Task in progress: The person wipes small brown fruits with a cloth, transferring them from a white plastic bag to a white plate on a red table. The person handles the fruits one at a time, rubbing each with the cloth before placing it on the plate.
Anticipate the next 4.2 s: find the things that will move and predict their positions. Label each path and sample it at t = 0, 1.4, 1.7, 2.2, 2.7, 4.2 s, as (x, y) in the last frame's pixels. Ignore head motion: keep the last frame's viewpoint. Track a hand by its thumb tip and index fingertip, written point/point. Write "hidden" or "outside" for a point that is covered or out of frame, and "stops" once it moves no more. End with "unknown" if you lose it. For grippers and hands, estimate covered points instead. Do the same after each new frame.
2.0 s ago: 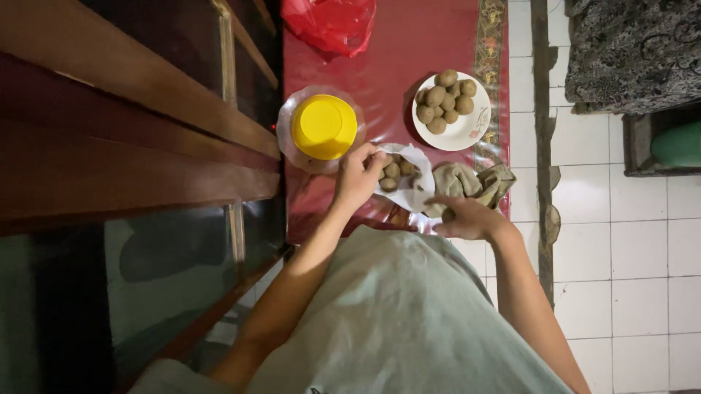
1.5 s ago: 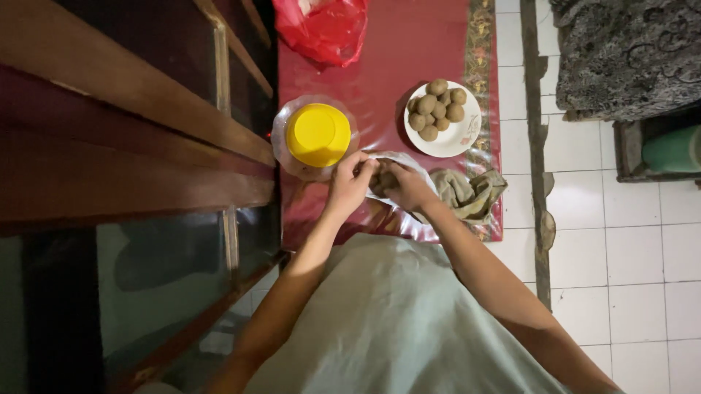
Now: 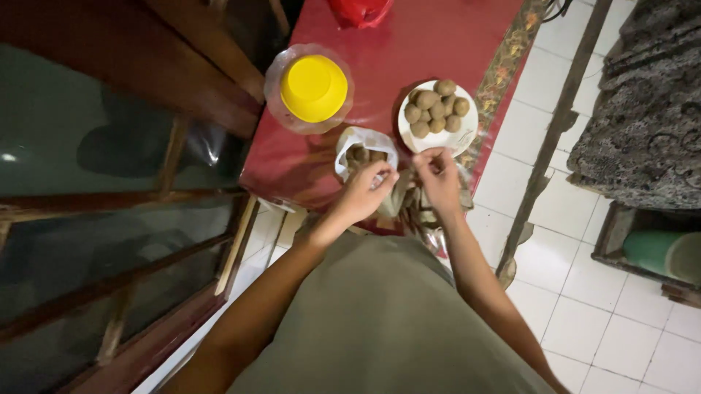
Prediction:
olive-green cloth: (418, 204) (382, 241) (371, 245) (366, 239) (361, 237) (379, 211)
small brown fruit: hidden (370, 226) (367, 223) (361, 218) (356, 213) (353, 205)
left hand: (396, 178)/(392, 175) (378, 237)/(383, 217) (369, 224)/(371, 218) (355, 215)/(363, 210) (356, 213)/(360, 203) (352, 211)/(357, 197)
right hand: (415, 160)/(421, 160) (383, 240)/(394, 215) (376, 235)/(384, 214) (368, 233)/(374, 215) (355, 227)/(369, 210) (390, 208)/(408, 186)

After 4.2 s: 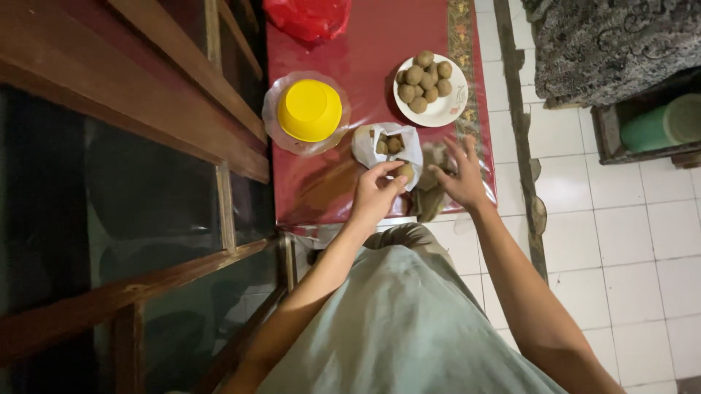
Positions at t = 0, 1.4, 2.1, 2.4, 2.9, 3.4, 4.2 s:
white plastic bag: (388, 150) (379, 110) (401, 74) stops
olive-green cloth: (432, 184) (432, 184) (432, 184) (432, 184) (432, 184) (415, 187) (413, 151)
small brown fruit: hidden hidden (423, 87) (419, 97) (391, 126) (382, 140) (399, 137)
left hand: (406, 178)/(405, 164) (404, 154)/(407, 150) (393, 102)/(388, 79) (388, 114)/(381, 92) (396, 132)/(396, 122) (389, 148)/(383, 131) (402, 145)/(401, 123)
right hand: (436, 166)/(448, 137) (428, 120)/(433, 115) (413, 93)/(430, 79) (407, 99)/(419, 90) (428, 141)/(422, 125) (411, 181)/(415, 158) (420, 128)/(419, 132)

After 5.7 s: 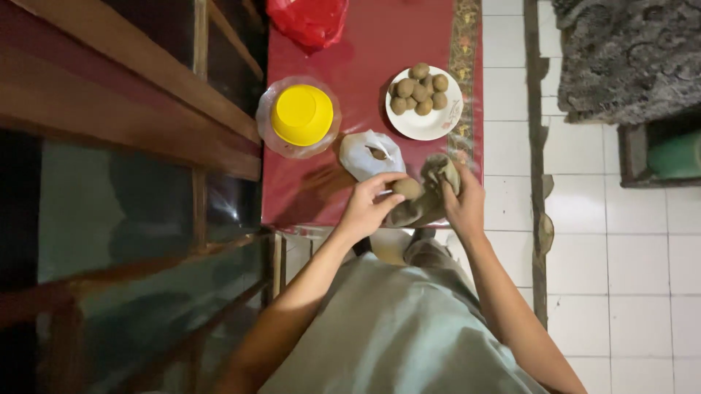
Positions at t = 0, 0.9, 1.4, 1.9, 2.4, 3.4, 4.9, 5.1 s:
white plastic bag: (371, 156) (385, 166) (388, 159) (383, 154) (380, 156) (397, 147) (381, 157) (379, 154)
olive-green cloth: (430, 190) (459, 143) stops
small brown fruit: (406, 188) (434, 175) (415, 185) (383, 163) hidden hidden hidden hidden
left hand: (403, 199)/(406, 178) (409, 176)/(396, 157) (415, 192)/(410, 183) (366, 146)/(362, 155) (346, 145)/(347, 145) (359, 141)/(363, 145) (347, 153)/(353, 148) (352, 153)/(357, 148)
right hand: (444, 180)/(448, 160) (429, 182)/(432, 168) (424, 174)/(414, 170) (381, 169)/(381, 152) (413, 182)/(420, 177) (441, 131)/(433, 124) (425, 136)/(429, 128) (390, 171)/(404, 126)

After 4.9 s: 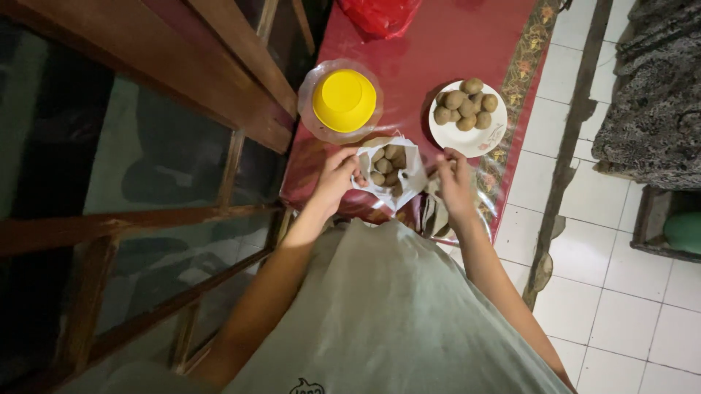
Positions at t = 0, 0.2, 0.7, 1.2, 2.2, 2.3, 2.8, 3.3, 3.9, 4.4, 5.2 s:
white plastic bag: (389, 171) (387, 167) (393, 167) (394, 169) (396, 159) (401, 157) (429, 129) stops
olive-green cloth: (440, 208) (440, 208) (440, 208) (440, 208) (440, 208) (440, 208) (440, 208) (440, 208) (440, 208) (499, 184) (484, 173)
small brown fruit: hidden hidden hidden hidden hidden hidden hidden (456, 110) (478, 158) (440, 163) hidden
left hand: (356, 159)/(363, 155) (361, 160)/(367, 156) (352, 148)/(358, 151) (365, 154)/(373, 144) (361, 146)/(359, 141) (356, 142)/(354, 137) (429, 126)/(427, 112) (435, 120)/(431, 103) (482, 164)/(475, 150) (449, 171)/(452, 154) (432, 169)/(438, 145)
right hand: (438, 159)/(444, 152) (395, 187)/(418, 146) (437, 174)/(432, 159) (432, 181)/(425, 163) (426, 171)/(433, 150) (436, 168)/(439, 150) (454, 119)/(467, 95) (448, 116)/(467, 90) (472, 174)/(483, 147) (474, 191)/(501, 162) (454, 194)/(457, 151)

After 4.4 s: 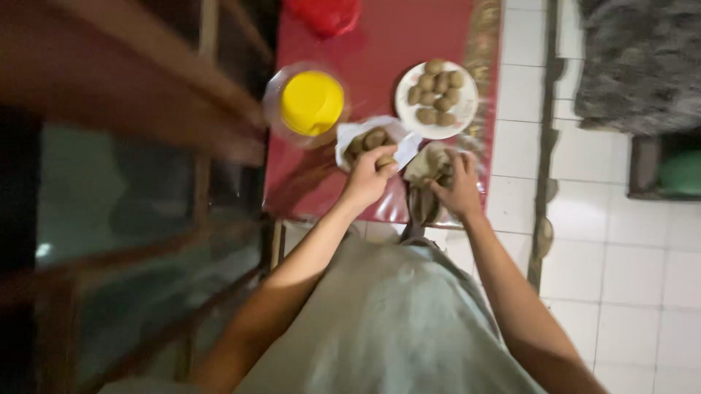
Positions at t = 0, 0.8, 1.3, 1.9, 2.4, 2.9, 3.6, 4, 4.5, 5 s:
white plastic bag: (372, 143) (372, 143) (372, 143) (372, 143) (372, 143) (372, 143) (372, 143) (372, 143) (372, 143) (338, 124)
olive-green cloth: (428, 175) (395, 165) (384, 157) (392, 147) (413, 138) (400, 160) (406, 171) (408, 152) (412, 146) (412, 146)
small brown fruit: (386, 163) hidden hidden (378, 154) (377, 147) (380, 141) (362, 150) (363, 158) (383, 144) (363, 121)
left hand: (395, 170)/(396, 153) (380, 170)/(383, 146) (369, 153)/(370, 147) (383, 158)/(376, 132) (384, 159)/(377, 132) (383, 154)/(374, 132) (366, 161)/(356, 141) (367, 167)/(361, 149) (349, 156)/(348, 155) (347, 143)/(345, 142)
right hand: (426, 186)/(446, 155) (400, 191)/(397, 149) (387, 162)/(388, 143) (391, 149)/(390, 134) (412, 158)/(413, 120) (412, 170)/(400, 138) (422, 167)/(404, 146) (397, 181)/(391, 155) (381, 154)/(382, 134) (358, 122)/(357, 112)

